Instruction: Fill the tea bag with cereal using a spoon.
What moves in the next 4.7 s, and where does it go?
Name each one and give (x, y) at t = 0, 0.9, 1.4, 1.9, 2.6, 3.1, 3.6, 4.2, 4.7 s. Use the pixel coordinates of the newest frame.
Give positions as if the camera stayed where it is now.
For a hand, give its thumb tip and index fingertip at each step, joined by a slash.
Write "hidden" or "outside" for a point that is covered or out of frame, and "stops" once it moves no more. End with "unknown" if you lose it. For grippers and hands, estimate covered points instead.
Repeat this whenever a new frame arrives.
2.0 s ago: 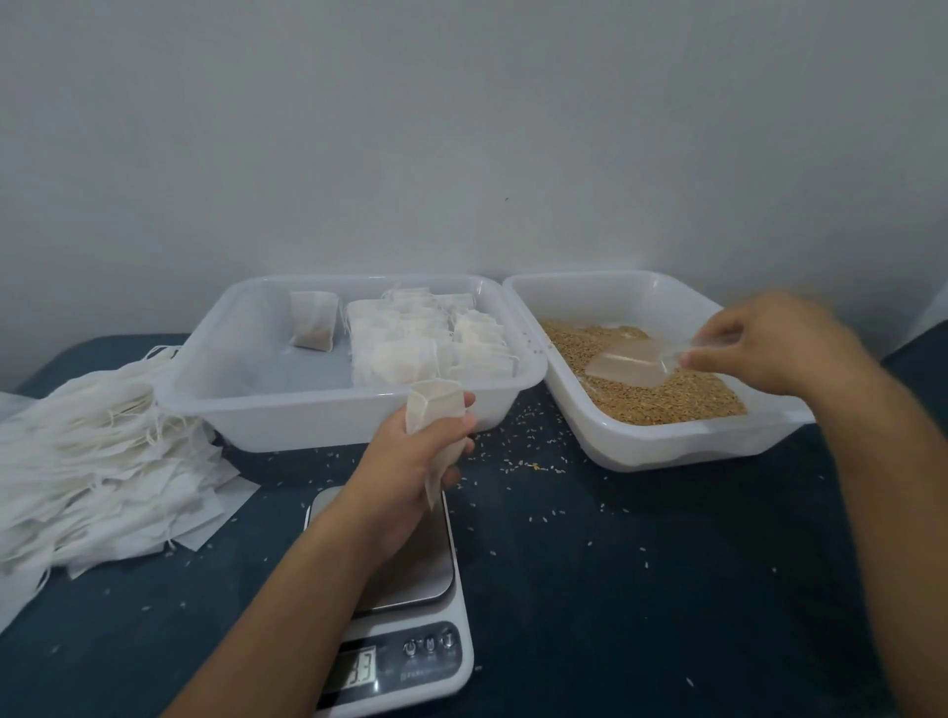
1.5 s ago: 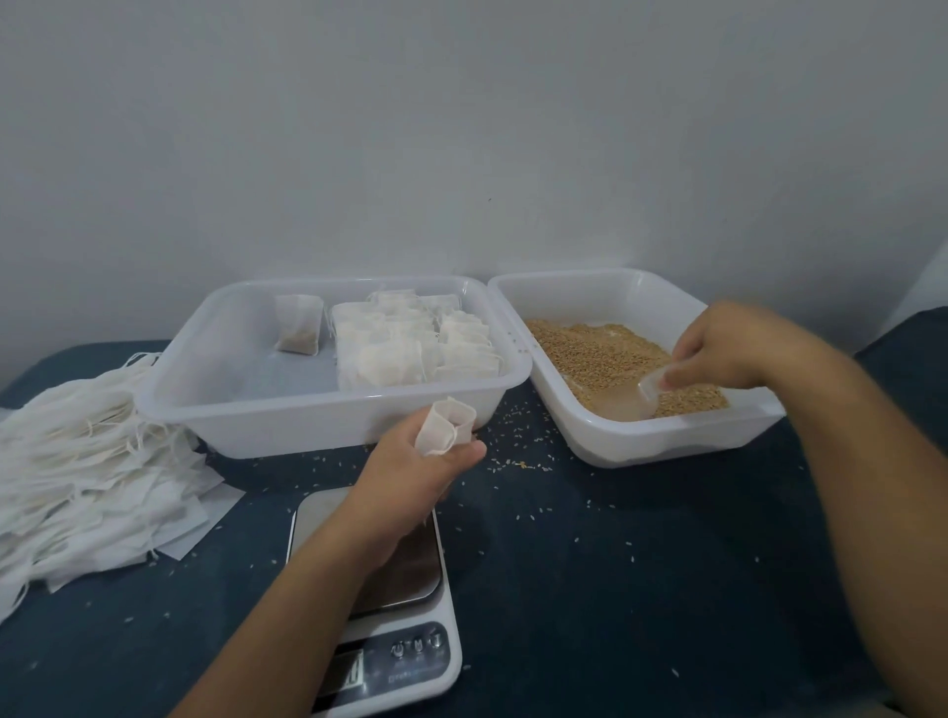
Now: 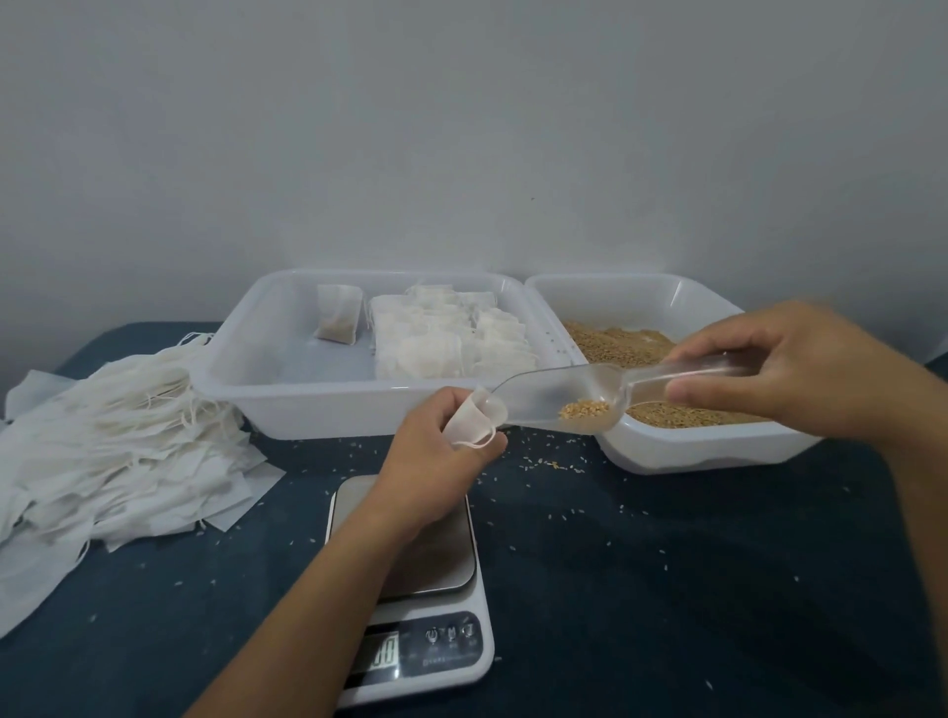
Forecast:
clear plastic scoop: (600, 395) (589, 390) (590, 393) (550, 332) (510, 286) (517, 309) (497, 311) (402, 390) (455, 351)
white drawstring tea bag: (472, 423) (476, 432) (473, 432) (447, 428) (479, 426) (477, 416) (450, 424) (399, 504) (399, 506)
left hand: (498, 433)/(490, 413) (504, 442)/(494, 421) (501, 438)/(491, 419) (477, 400)/(498, 388) (494, 424)/(496, 394) (457, 407)/(460, 411) (441, 405)/(450, 399) (383, 477)/(384, 430) (344, 433)/(340, 426)
right hand: (679, 397)/(659, 368) (657, 397)/(646, 366) (670, 399)/(644, 364) (610, 360)/(606, 368) (490, 394)/(516, 387) (489, 394)/(516, 383) (479, 401)/(502, 388) (425, 474)/(445, 466) (463, 417)/(476, 418)

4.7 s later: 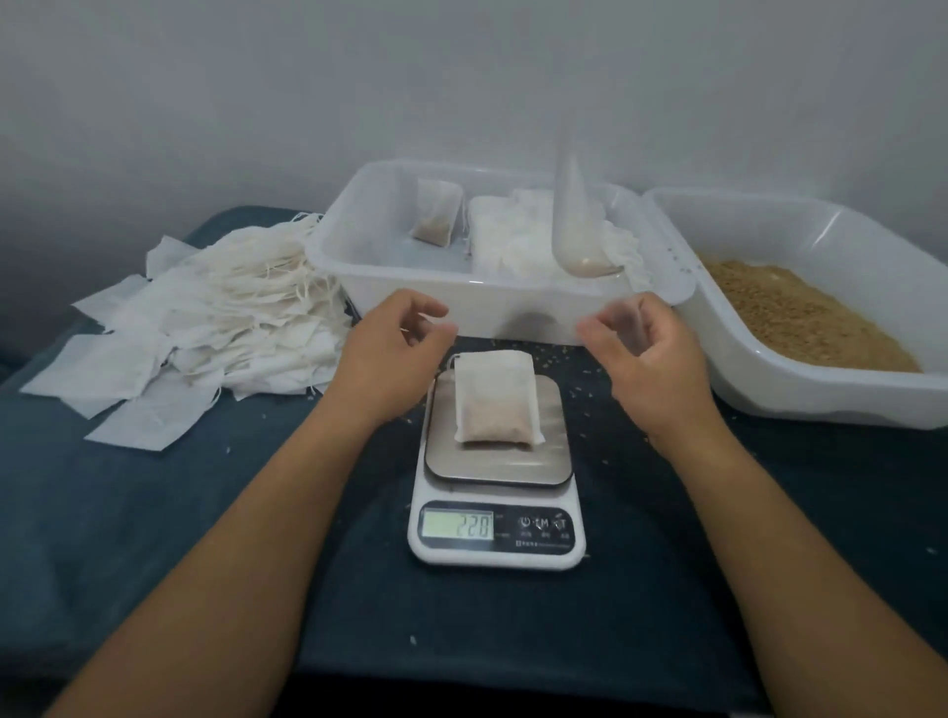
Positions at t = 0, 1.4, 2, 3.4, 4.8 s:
clear plastic scoop: (584, 241) (500, 269) (497, 193) (628, 240) (614, 248)
white drawstring tea bag: (496, 400) (497, 391) (513, 329) (466, 314) (478, 324)
left hand: (449, 319)/(446, 312) (476, 333)/(465, 347) (523, 379)/(523, 320) (473, 335)/(462, 346) (479, 349)/(450, 365)
right hand: (582, 315)/(593, 320) (521, 349)/(540, 339) (527, 292)/(552, 283) (694, 256)/(683, 223) (665, 253)/(650, 222)

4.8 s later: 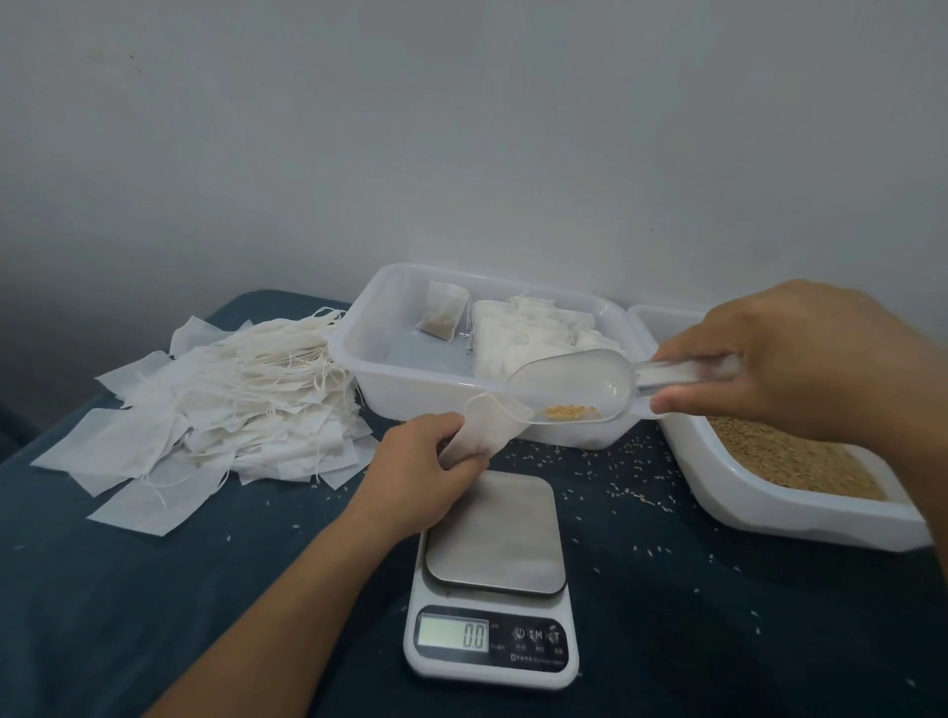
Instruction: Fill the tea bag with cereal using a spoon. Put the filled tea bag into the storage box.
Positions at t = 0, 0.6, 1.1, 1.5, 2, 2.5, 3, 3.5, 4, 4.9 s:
clear plastic scoop: (607, 385) (617, 379) (550, 356) (555, 353) (533, 384) (572, 371) (597, 358) (603, 354) (627, 349) (641, 347)
white drawstring tea bag: (481, 429) (483, 425) (487, 424) (513, 450) (509, 498) (503, 495) (503, 495) (508, 490) (490, 323) (452, 313)
left hand: (480, 453)/(453, 468) (483, 449)/(468, 460) (508, 455)/(497, 440) (525, 464)/(527, 436) (503, 471)/(488, 480) (440, 415)/(441, 407) (435, 409)/(436, 408) (504, 451)/(505, 433) (481, 283)/(488, 275) (443, 290)/(441, 293)
right hand: (650, 398)/(636, 363) (671, 401)/(665, 380) (552, 431)/(569, 428) (535, 440)/(571, 449) (533, 470)/(560, 477) (565, 425)/(577, 432) (592, 413)/(603, 424) (595, 412)/(606, 416) (615, 411)/(625, 412) (621, 408)/(621, 399)

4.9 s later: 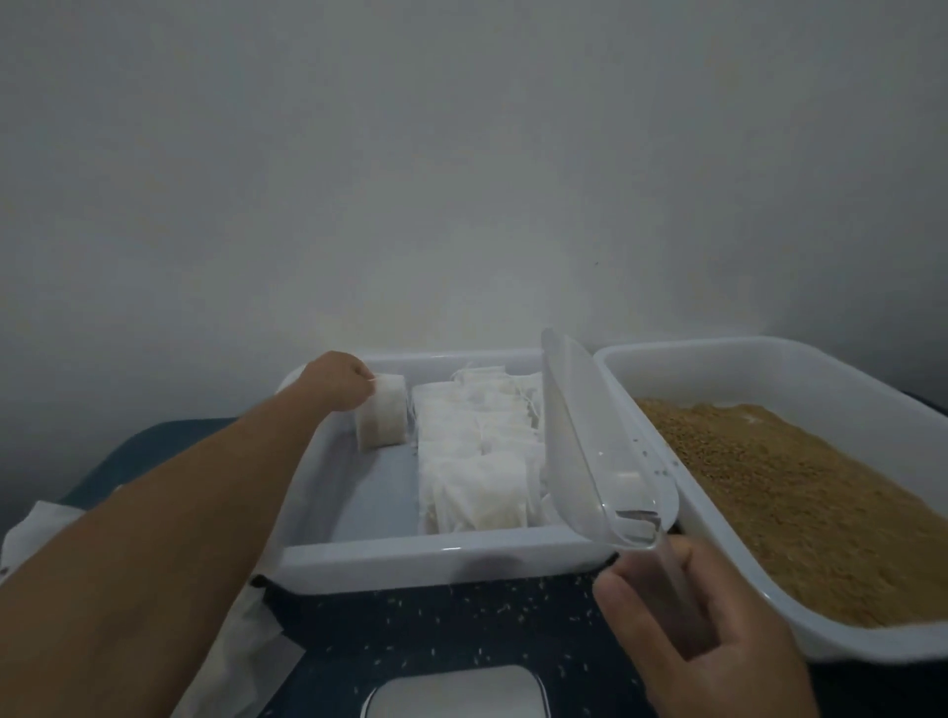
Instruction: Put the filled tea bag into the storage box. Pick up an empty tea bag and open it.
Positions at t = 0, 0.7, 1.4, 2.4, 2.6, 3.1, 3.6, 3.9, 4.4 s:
clear plastic scoop: (610, 477) (609, 468) (775, 514) hidden hidden (743, 523) stops
white drawstring tea bag: hidden hidden hidden (259, 673) (264, 670) (277, 667) (440, 675) (437, 693) (448, 650)
left hand: (368, 383)/(368, 385) (377, 384)/(378, 370) (223, 455)/(183, 404) (289, 680)/(290, 636) (273, 647)/(277, 641) (334, 628)/(329, 643) (413, 602)/(422, 629) (401, 590)/(421, 602) (417, 602)/(401, 563)
right hand: (601, 611)/(600, 567) (583, 595)/(612, 549) (785, 524)/(795, 490) (487, 631)/(477, 612) (503, 630)/(488, 627) (486, 645)/(477, 629) (503, 641)/(485, 626) (478, 685)/(476, 680) (519, 628)/(477, 621)

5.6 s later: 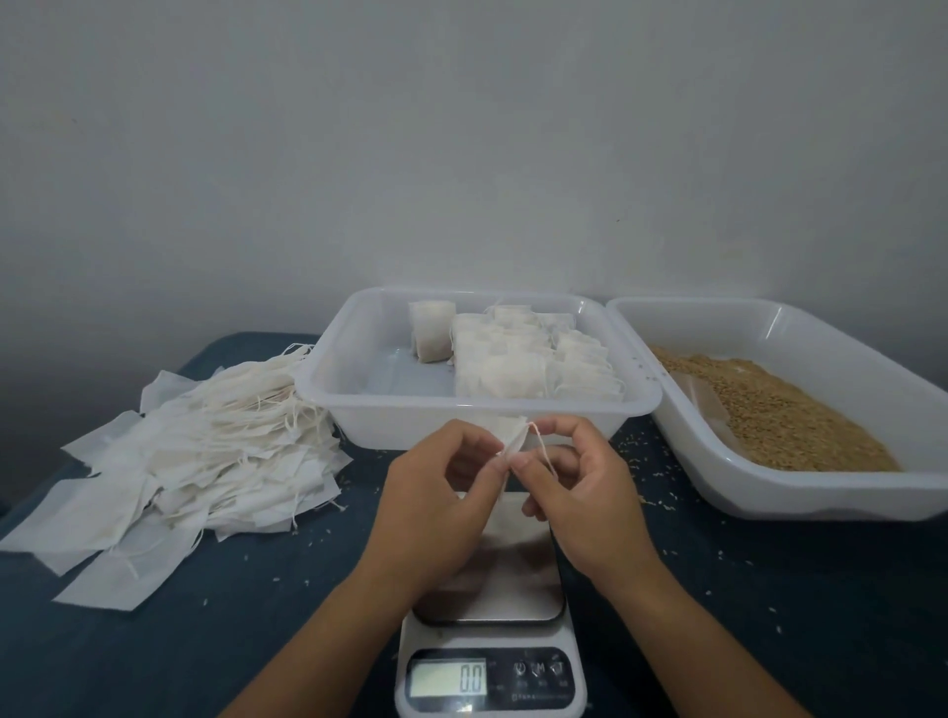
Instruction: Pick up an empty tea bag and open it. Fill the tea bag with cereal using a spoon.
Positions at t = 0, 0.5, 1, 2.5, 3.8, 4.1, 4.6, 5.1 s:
clear plastic scoop: (711, 410) (711, 410) (711, 410) (711, 410) (729, 415) (793, 414) (780, 402) (753, 345)
white drawstring tea bag: (507, 444) (482, 446) (498, 466) (565, 512) (557, 457) (576, 478) (577, 485) (559, 459)
left hand: (507, 457)/(503, 456) (467, 446)/(457, 438) (493, 466)/(479, 452) (620, 527)/(644, 502) (600, 477)/(574, 447) (614, 505)/(597, 476) (614, 509)/(598, 470) (594, 477)/(570, 456)
right hand: (516, 453)/(528, 432) (518, 463)/(538, 424) (508, 501)/(494, 478) (578, 461)/(579, 485) (744, 402)/(783, 424) (818, 387)/(871, 384) (793, 396)/(828, 412) (790, 354)/(793, 374)

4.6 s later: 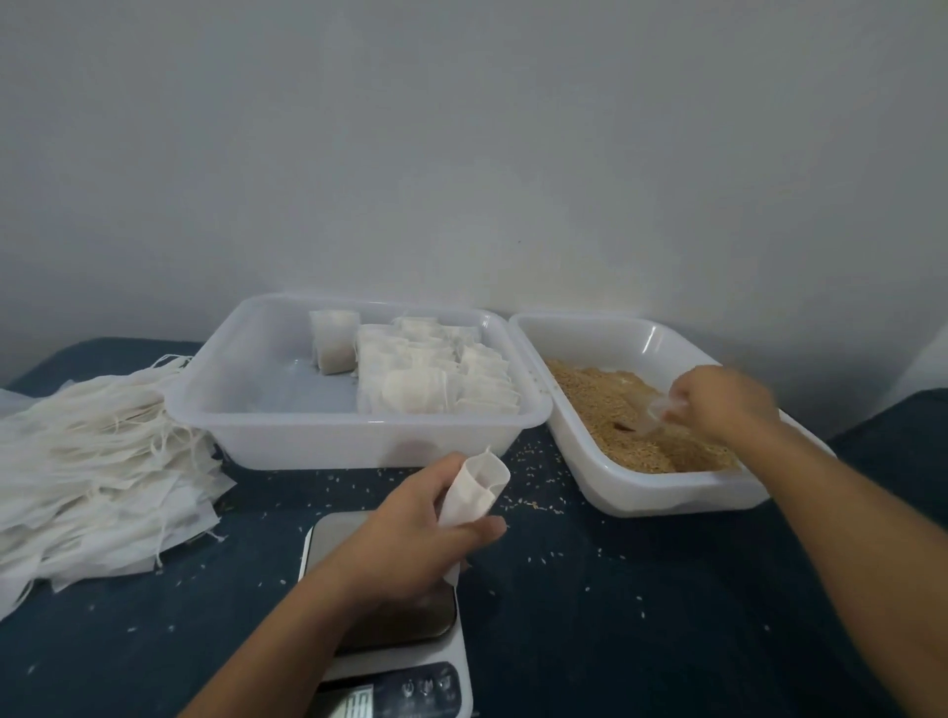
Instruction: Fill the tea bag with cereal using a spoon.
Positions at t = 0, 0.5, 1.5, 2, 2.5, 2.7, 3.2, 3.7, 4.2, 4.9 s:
clear plastic scoop: (649, 413) (627, 363) (549, 427) (542, 436) (542, 434) (541, 434) (541, 426) (524, 409) (450, 338) (483, 318)
white drawstring tea bag: (470, 500) (453, 475) (424, 460) (443, 478) (445, 480) (445, 480) (442, 474) (422, 457) (418, 483) (453, 461)
left hand: (502, 522)/(490, 484) (486, 491)/(464, 472) (454, 477)/(431, 457) (473, 499)/(447, 472) (475, 501)/(451, 475) (475, 504)/(451, 476) (469, 499)/(443, 477) (459, 468)/(444, 449) (461, 483)/(471, 466) (449, 451)/(472, 446)
right hand: (659, 407)/(685, 421) (655, 372)/(658, 389) (619, 440)/(603, 409) (615, 439)/(591, 403) (615, 436)/(590, 400) (614, 434)/(590, 404) (611, 431)/(590, 396) (596, 433)/(592, 423) (446, 443)/(473, 441) (467, 415)/(488, 414)

